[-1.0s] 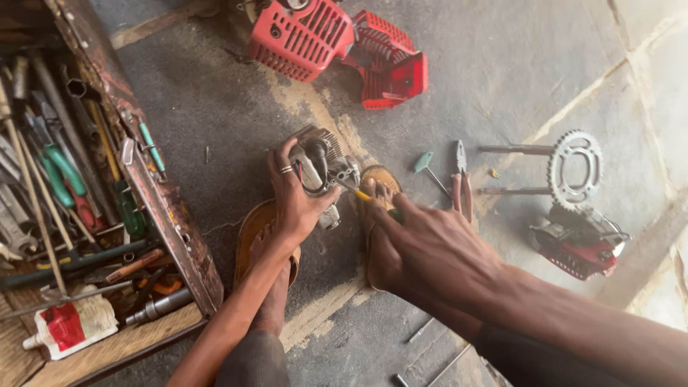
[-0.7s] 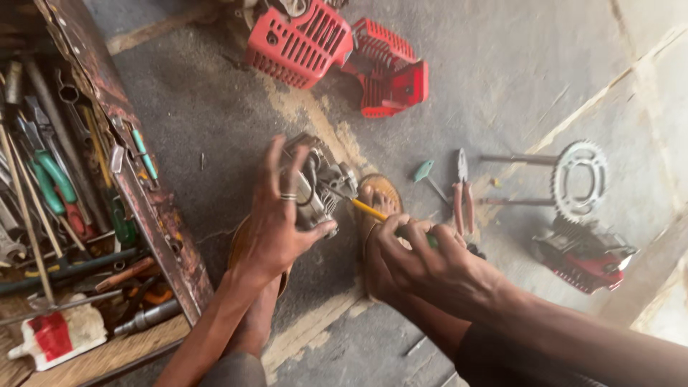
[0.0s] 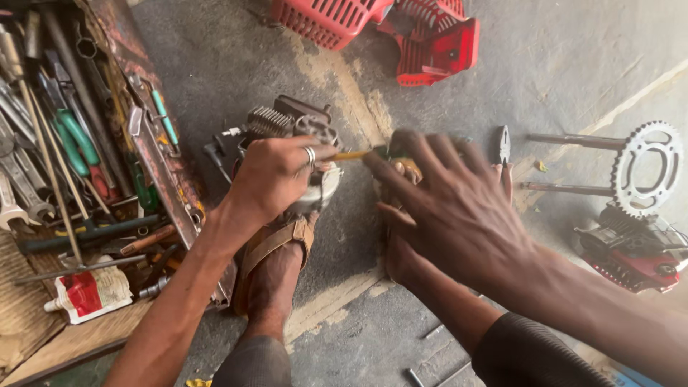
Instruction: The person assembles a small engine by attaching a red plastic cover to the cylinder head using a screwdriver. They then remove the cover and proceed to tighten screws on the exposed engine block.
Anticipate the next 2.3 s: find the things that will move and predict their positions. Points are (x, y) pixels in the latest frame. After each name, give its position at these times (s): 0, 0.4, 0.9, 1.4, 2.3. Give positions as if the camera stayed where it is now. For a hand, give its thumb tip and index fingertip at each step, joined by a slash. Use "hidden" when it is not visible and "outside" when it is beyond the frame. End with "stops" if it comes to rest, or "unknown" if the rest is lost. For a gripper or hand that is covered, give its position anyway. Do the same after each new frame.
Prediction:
small metal engine block: (288, 151) (288, 151) (297, 149) (379, 163) (381, 164)
green and yellow screwdriver: (371, 153) (450, 152) (475, 149) (525, 180) (479, 191)
left hand: (313, 166)/(332, 154) (294, 172)/(284, 181) (310, 177)/(275, 160) (354, 154)/(370, 136) (371, 166)/(388, 122)
right hand: (387, 211)/(371, 159) (487, 188)/(471, 156) (502, 185)/(503, 153) (541, 203)/(562, 182) (494, 216)/(509, 192)

